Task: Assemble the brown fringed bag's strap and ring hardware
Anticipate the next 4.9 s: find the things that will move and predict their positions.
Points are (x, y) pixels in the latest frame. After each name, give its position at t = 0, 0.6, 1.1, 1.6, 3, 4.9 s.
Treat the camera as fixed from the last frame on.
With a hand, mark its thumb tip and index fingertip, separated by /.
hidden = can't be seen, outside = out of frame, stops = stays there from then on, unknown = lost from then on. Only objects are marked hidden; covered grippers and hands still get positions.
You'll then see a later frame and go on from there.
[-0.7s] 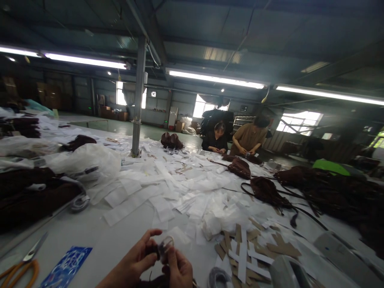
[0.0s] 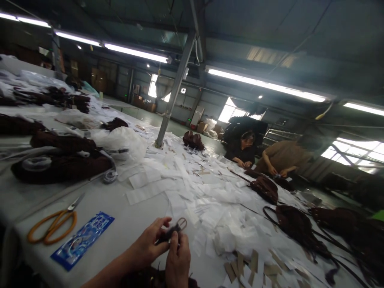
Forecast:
brown strap with metal ring: (172, 232) (166, 224) (152, 229) (143, 237) (136, 248) (168, 238)
translucent protective sleeve: (180, 225) (176, 216) (164, 219) (160, 226) (149, 233) (172, 237)
left hand: (169, 239)/(171, 219) (161, 229)/(159, 235) (147, 235)/(144, 241) (135, 240)/(137, 245) (128, 242)/(132, 252) (136, 237)/(138, 228)
right hand: (175, 230)/(171, 235) (163, 225)/(159, 229) (156, 226)/(152, 236) (151, 228)/(148, 243) (155, 231)/(151, 241) (189, 220)/(182, 222)

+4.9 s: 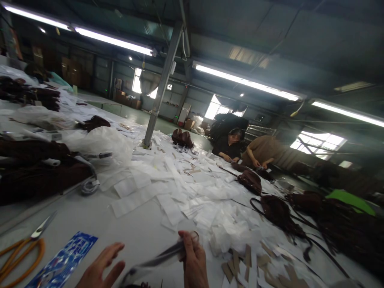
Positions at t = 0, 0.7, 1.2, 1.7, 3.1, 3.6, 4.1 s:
brown strap with metal ring: (165, 256) (156, 280) (155, 261) (150, 256) (149, 269) (146, 273) (143, 269)
translucent protective sleeve: (169, 254) (156, 280) (156, 259) (150, 252) (151, 265) (147, 270) (144, 265)
left hand: (126, 260)/(128, 246) (169, 263)/(164, 276) (147, 280)/(143, 284) (145, 256)/(143, 257) (142, 263)/(148, 254) (139, 267)/(142, 260) (142, 265)/(143, 266)
right hand: (187, 231)/(179, 233) (170, 242)/(163, 260) (176, 228)/(170, 238) (173, 235)/(164, 238) unknown

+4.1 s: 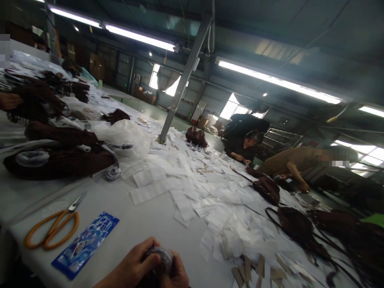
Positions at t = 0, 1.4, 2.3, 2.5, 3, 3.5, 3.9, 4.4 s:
brown strap with metal ring: (161, 258) (168, 257) (170, 255) (169, 254) (173, 256) (171, 253) (171, 254) (169, 247)
translucent protective sleeve: (162, 255) (168, 255) (170, 253) (169, 253) (173, 255) (172, 252) (172, 252) (168, 248)
left hand: (161, 255)/(160, 256) (164, 253)/(169, 256) unknown

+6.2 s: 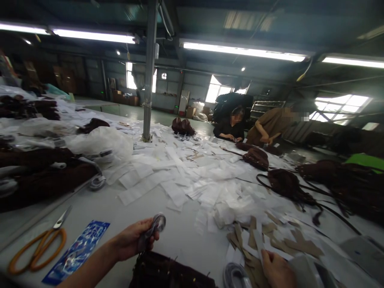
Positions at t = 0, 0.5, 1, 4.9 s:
brown strap with metal ring: (155, 226) (156, 234) (158, 234) (176, 247)
translucent protective sleeve: (158, 223) (158, 231) (161, 231) (176, 247)
brown and white cardboard strip: (260, 246) (257, 251) hidden (169, 238)
left hand: (155, 218)/(161, 219) (156, 227)/(157, 236) (156, 226)/(157, 235) (176, 246)/(180, 258)

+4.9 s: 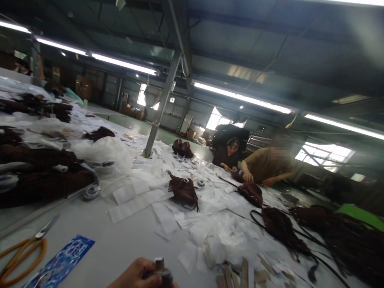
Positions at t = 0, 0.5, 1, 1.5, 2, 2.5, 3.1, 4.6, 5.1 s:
brown strap with metal ring: (166, 278) (164, 284) outside outside (160, 279) (164, 261) (161, 275) outside (158, 285)
translucent protective sleeve: (166, 277) (164, 284) outside outside (161, 278) (167, 259) (162, 274) hidden hidden
brown and white cardboard strip: (160, 266) (163, 271) (166, 275) (164, 268) (165, 261) (167, 274) (166, 256) (167, 286) (165, 267)

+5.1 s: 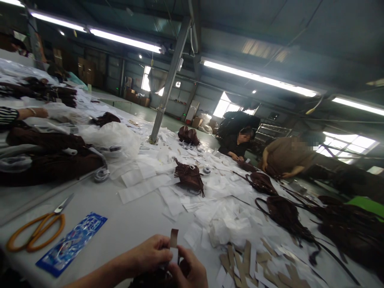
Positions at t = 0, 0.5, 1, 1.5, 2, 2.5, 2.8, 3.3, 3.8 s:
brown strap with metal ring: (167, 261) (166, 251) (169, 253) (165, 254) (165, 252) (164, 254) (166, 257) (166, 254) (164, 252)
brown and white cardboard strip: (174, 246) (172, 233) (174, 240) (174, 240) (171, 238) (173, 240) (173, 239) (173, 247) (169, 245)
left hand: (172, 256)/(179, 257) (174, 241)/(171, 247) (175, 250)/(170, 248) (175, 237)/(171, 248) (172, 232)/(165, 240) (173, 237)/(168, 245) (172, 252)/(172, 246) (165, 255)/(170, 248) (168, 243)/(167, 249)
right hand: (173, 261)/(174, 246) (179, 261)/(173, 264) (177, 255)/(173, 256) (174, 249)/(173, 241) (171, 255)/(168, 240) (169, 255)/(166, 243) (170, 257)/(165, 244) (175, 245)/(170, 247) (174, 249)/(165, 247)

